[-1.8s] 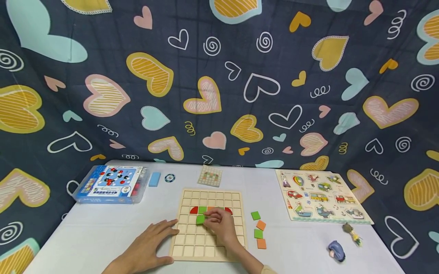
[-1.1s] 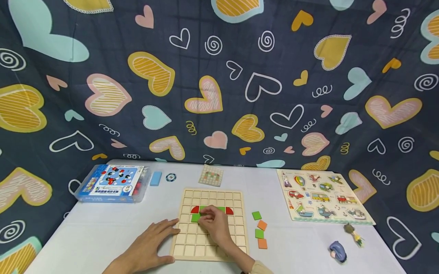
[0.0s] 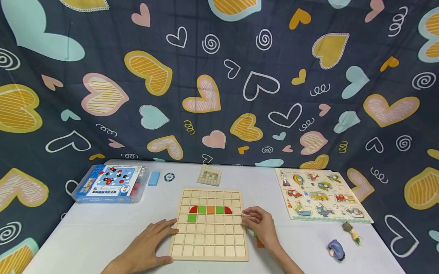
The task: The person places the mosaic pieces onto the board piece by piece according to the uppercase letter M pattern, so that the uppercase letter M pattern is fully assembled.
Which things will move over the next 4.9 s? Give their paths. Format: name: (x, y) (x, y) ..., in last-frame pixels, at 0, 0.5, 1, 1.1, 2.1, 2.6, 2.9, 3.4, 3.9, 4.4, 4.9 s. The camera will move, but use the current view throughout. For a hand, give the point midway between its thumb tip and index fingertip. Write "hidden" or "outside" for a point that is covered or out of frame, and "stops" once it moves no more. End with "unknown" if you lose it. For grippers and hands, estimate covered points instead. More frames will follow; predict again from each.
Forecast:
orange square mosaic tile: (261, 224) (261, 224) (260, 223) (261, 223) (261, 220) (250, 223) (239, 224) (220, 226) (205, 229) (197, 228) (193, 227)
right hand: (240, 216) (263, 225) (260, 225) (260, 224) (262, 220) (251, 223) (241, 223) (221, 225) (205, 228) (197, 228) (193, 226)

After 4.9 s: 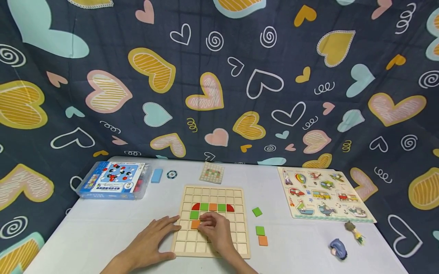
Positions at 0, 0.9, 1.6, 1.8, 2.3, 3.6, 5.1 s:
green square mosaic tile: (257, 212) (257, 212) (257, 212) (257, 212) (257, 212) (246, 211) (213, 216)
right hand: (196, 224) (220, 218) (257, 210) (257, 211) (257, 211) (245, 213) (213, 216)

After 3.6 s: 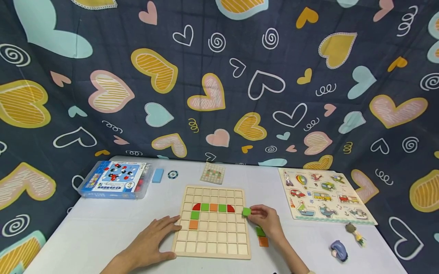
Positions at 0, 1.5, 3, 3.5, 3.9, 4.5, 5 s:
green square mosaic tile: (246, 212) (214, 216) stops
green square mosaic tile: (261, 232) (261, 232) (261, 232) (258, 225) (256, 221) (245, 215) (237, 217)
right hand: (246, 214) (214, 217) (263, 229) (259, 226) (257, 221) (246, 215) (238, 216)

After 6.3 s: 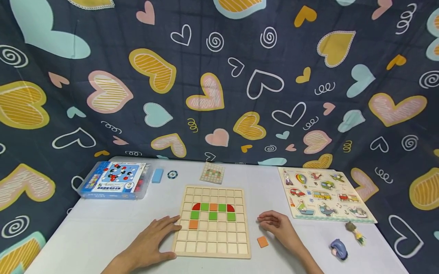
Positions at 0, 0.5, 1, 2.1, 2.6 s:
orange square mosaic tile: (263, 242) (263, 242) (262, 233) (240, 225) (235, 226)
right hand: (256, 221) (262, 241) (263, 232) (240, 225) (236, 226)

